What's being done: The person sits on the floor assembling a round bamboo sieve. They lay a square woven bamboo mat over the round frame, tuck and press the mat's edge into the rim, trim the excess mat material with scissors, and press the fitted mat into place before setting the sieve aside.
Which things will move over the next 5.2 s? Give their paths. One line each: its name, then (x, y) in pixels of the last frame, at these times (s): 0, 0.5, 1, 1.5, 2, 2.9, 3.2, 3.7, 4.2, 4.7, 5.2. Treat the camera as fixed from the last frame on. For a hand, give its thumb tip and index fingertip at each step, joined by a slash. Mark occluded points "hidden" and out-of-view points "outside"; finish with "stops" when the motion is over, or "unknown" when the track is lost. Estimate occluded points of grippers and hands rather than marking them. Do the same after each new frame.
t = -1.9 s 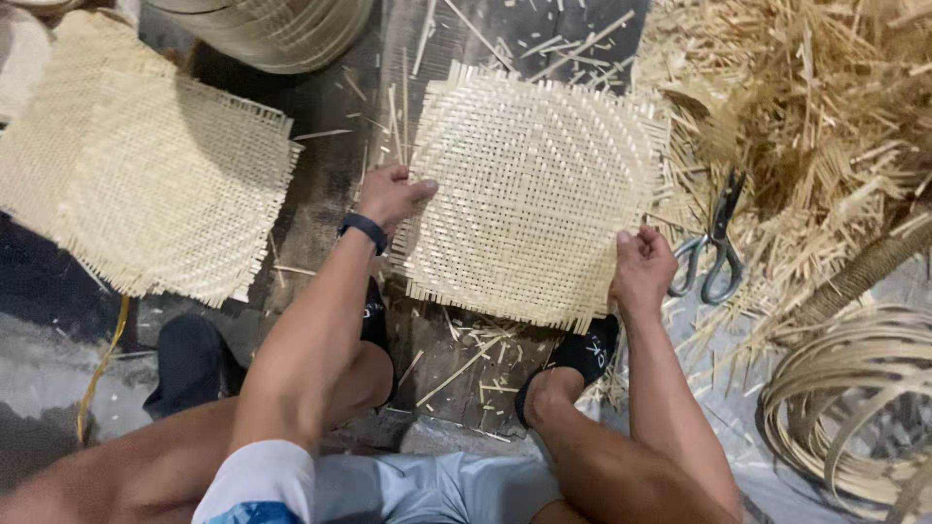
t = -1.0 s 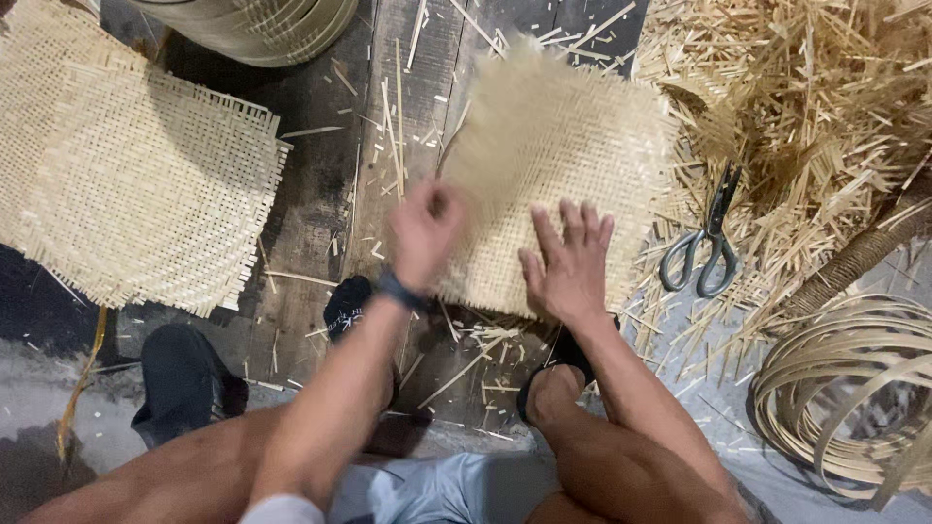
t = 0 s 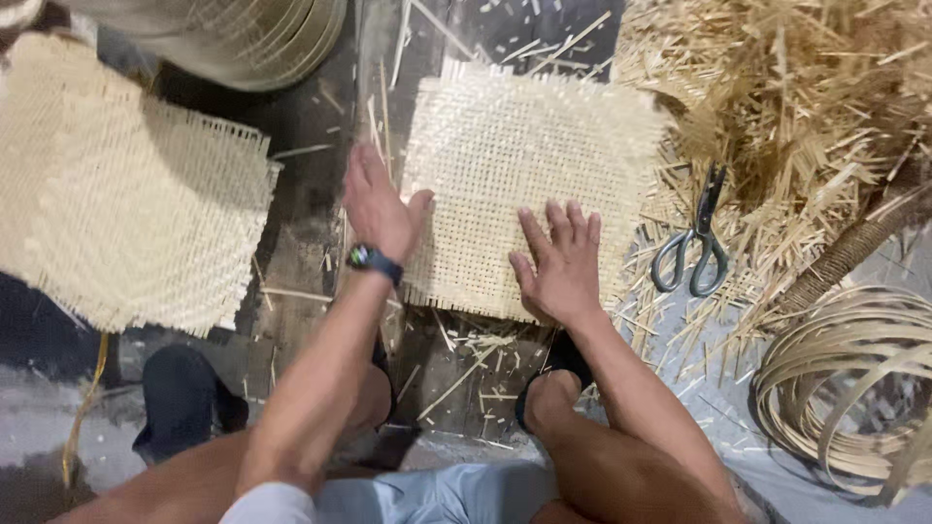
square woven bamboo mat: (527, 192) (488, 178) (494, 178) (524, 196) (524, 196) (524, 196) (524, 196) (524, 196) (524, 196) (529, 193) (514, 215)
thin bamboo hoop: hidden outside outside (701, 207) (596, 176) (525, 183) (518, 192) (515, 187) (517, 190) (524, 199) (512, 223)
left hand: (439, 197)/(386, 144) (471, 288)/(482, 215) (472, 280)/(478, 206) (493, 87)/(529, 112) (413, 126)/(423, 170) (423, 171)/(414, 153) (420, 188)/(410, 171) (421, 181)/(417, 170) (422, 185)/(415, 179) (525, 104)/(520, 102) (516, 109)/(506, 134)
right hand: (513, 255)/(524, 210) (734, 286)/(787, 276) outside (840, 319)/(811, 289) (798, 170)/(743, 176) (623, 189)/(632, 171) (611, 202)/(620, 186) (609, 196)/(618, 189) (610, 197)/(617, 194) (458, 301)/(465, 241) (549, 124)/(550, 122)

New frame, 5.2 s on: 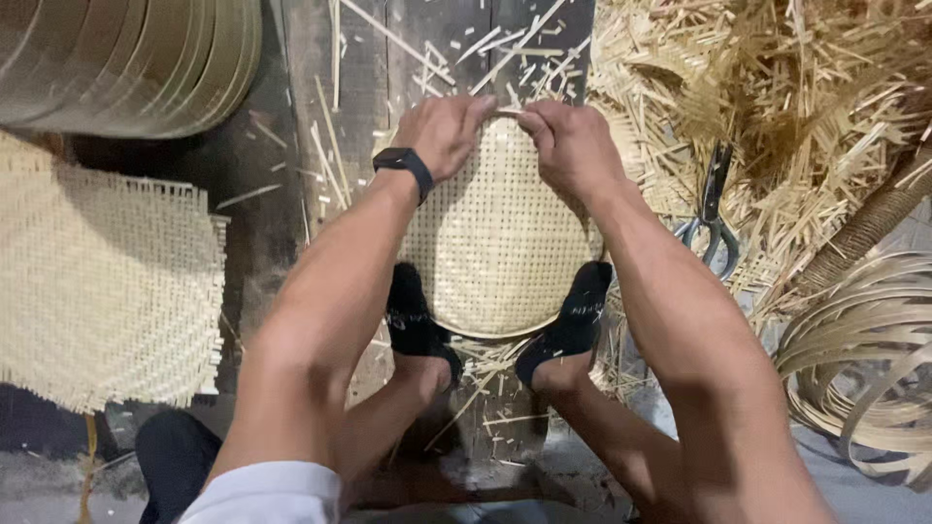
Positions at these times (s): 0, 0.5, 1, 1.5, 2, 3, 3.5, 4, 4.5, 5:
square woven bamboo mat: (498, 226) (493, 220) (495, 220) (490, 223) (496, 178) (510, 197) (495, 234) (489, 251) (486, 241) (485, 239)
thin bamboo hoop: (498, 226) (491, 220) (493, 219) (489, 223) (496, 180) (510, 202) (495, 234) (489, 251) (486, 241) (485, 239)
round wooden mold: hidden hidden hidden hidden hidden (511, 187) (496, 227) (492, 247) (490, 240) (488, 235)
large metal scissors: (709, 218) (709, 218) (709, 218) (709, 218) (709, 218) (709, 218) (709, 218) (709, 218) (674, 259) (610, 245)
left hand: (486, 100)/(480, 125) (492, 95)/(475, 115) (479, 91)/(471, 109) (408, 136)/(408, 162) (358, 151)/(366, 168) (326, 153)/(365, 158) (476, 233)/(415, 199) (482, 239)/(441, 197) (539, 265)/(527, 200) (537, 266)/(534, 200)
right hand: (525, 117)/(527, 112) (587, 134)/(577, 157) (561, 101)/(570, 117) (466, 101)/(493, 112) (770, 198)/(791, 217) (672, 178)/(637, 181) (520, 228)/(534, 174) (592, 221)/(603, 217) (643, 287)/(659, 281) (608, 257)/(633, 243)

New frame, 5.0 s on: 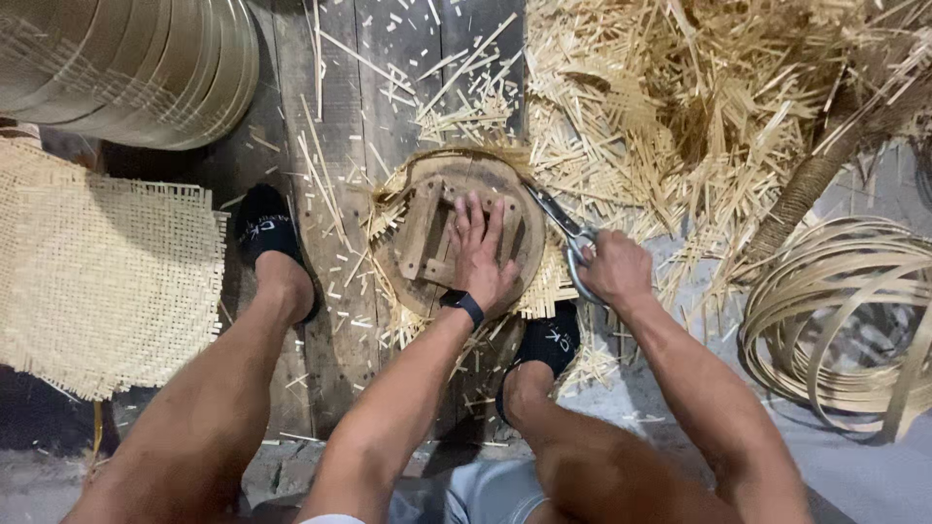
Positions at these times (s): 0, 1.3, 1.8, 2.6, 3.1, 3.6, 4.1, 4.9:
square woven bamboo mat: (462, 240) (456, 248) (455, 248) (444, 253) (451, 248) (457, 256) (446, 254) (447, 251)
thin bamboo hoop: (462, 240) (456, 248) (455, 248) (444, 253) (451, 248) (457, 255) (446, 254) (447, 251)
round wooden mold: (463, 236) (458, 246) (458, 245) (446, 252) (452, 248) (458, 255) (446, 254) (447, 250)
large metal scissors: (574, 236) (567, 258) (557, 229) (546, 208) (565, 221) (535, 196) (543, 210) (538, 204)
left hand: (512, 264)/(500, 199) (501, 282)/(501, 216) (492, 292)/(503, 226) (514, 275)/(468, 227) (499, 310)/(479, 244) (476, 325)/(485, 259) (447, 311)/(473, 270) (476, 309)/(487, 232)
right hand: (578, 252)/(601, 239) (563, 281)/(591, 278) (567, 253)/(589, 243) (563, 231)/(582, 214) (566, 233)/(589, 222) (564, 221)/(588, 211) (559, 227)/(587, 228) (559, 224)/(587, 235)

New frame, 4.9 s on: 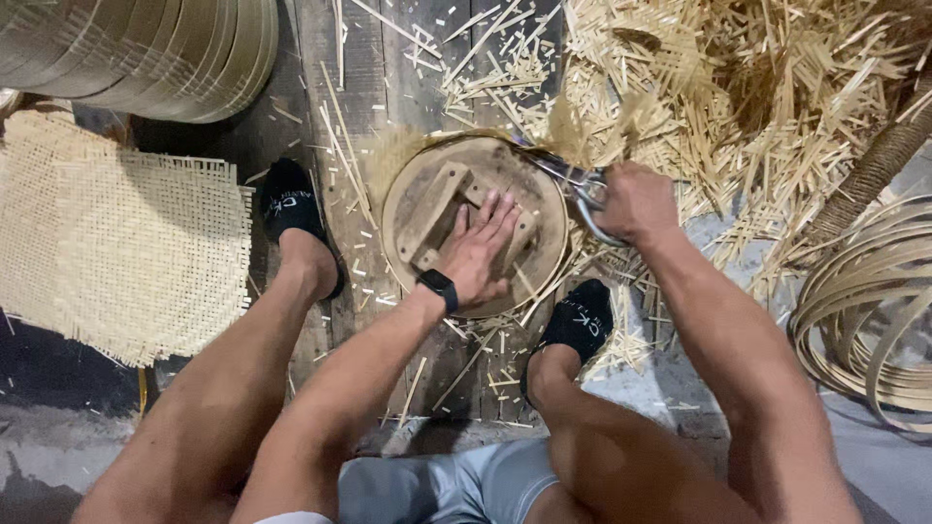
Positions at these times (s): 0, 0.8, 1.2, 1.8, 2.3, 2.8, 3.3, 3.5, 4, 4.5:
square woven bamboo mat: (475, 227) (476, 226) (482, 228) (478, 230) hidden hidden hidden hidden hidden (504, 129)
thin bamboo hoop: (475, 227) (476, 226) (482, 228) (478, 229) (471, 230) (473, 238) (474, 230) (488, 201) (487, 196) (502, 132)
round wooden mold: (475, 226) (476, 224) (482, 226) (479, 228) (471, 230) (473, 239) (474, 230) (488, 201) (487, 196) (550, 199)
large metal scissors: (572, 178) (571, 171) (582, 179) (568, 175) (716, 163) (696, 178) stops
left hand: (503, 287)/(516, 207) (527, 261)/(496, 206) (507, 284)/(511, 221) (473, 277)/(506, 244) (490, 204)/(481, 198) (509, 159)/(498, 155) (400, 192)/(394, 196) (408, 209)/(400, 215) (439, 268)/(428, 259) (446, 207)/(420, 158)
right hand: (594, 199)/(624, 210) (591, 197)/(617, 185) (600, 209)/(623, 188) (587, 186)/(616, 169) (678, 197)/(724, 199) (547, 240)/(552, 246) (559, 251)/(560, 252) (578, 224)/(577, 221) (565, 237)/(574, 226) (626, 208)/(586, 182)

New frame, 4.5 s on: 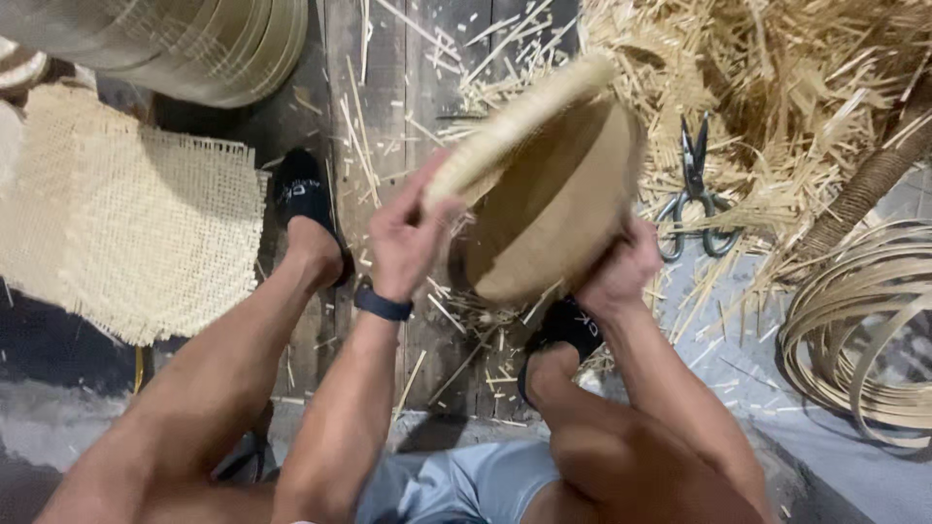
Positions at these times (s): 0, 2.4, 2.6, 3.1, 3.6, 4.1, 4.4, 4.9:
round wooden mold: (556, 201) (505, 186) (505, 186) (505, 186) hidden hidden hidden hidden
square woven bamboo mat: (163, 236) (163, 236) (163, 236) (350, 195) (492, 180) (475, 155) (487, 189) (491, 192)
left hand: (457, 202)/(435, 154) (152, 30)/(154, 18) (300, 243)/(227, 199) (383, 271)/(385, 232) (409, 198)/(368, 180) (375, 163)/(373, 140) (324, 172)/(318, 159) (419, 210)/(403, 198)
right hand: (628, 215)/(590, 189) (578, 272)/(568, 275) (579, 272)/(570, 274) (599, 241)/(584, 246) (575, 216)/(585, 207) (593, 184)/(613, 159) (688, 154)/(688, 138) (533, 235)/(546, 192)

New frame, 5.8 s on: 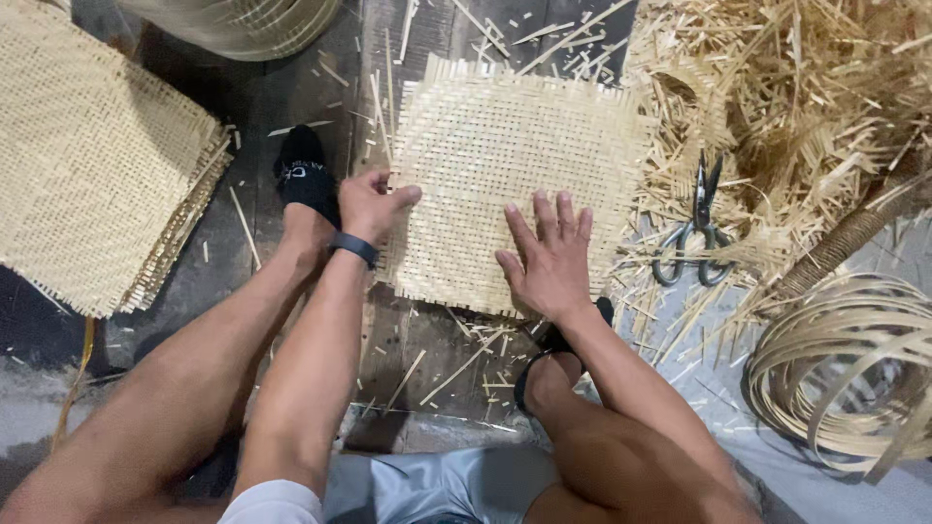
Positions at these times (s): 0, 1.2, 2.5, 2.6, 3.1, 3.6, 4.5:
thin bamboo hoop: hidden (736, 164) (601, 218) (594, 226) (589, 191) (519, 171) (499, 173)
left hand: (416, 191)/(404, 177) (510, 64)/(544, 93) (453, 111)/(469, 164) (450, 123)/(451, 174) (426, 143)/(441, 193) (402, 138)/(399, 123) (403, 166)/(392, 153)
right hand: (499, 253)/(509, 208) (796, 359)/(764, 331) (794, 180)/(751, 217) (789, 171)/(768, 220) (766, 197)/(726, 230) (633, 203)/(637, 195) (594, 197)/(598, 190)

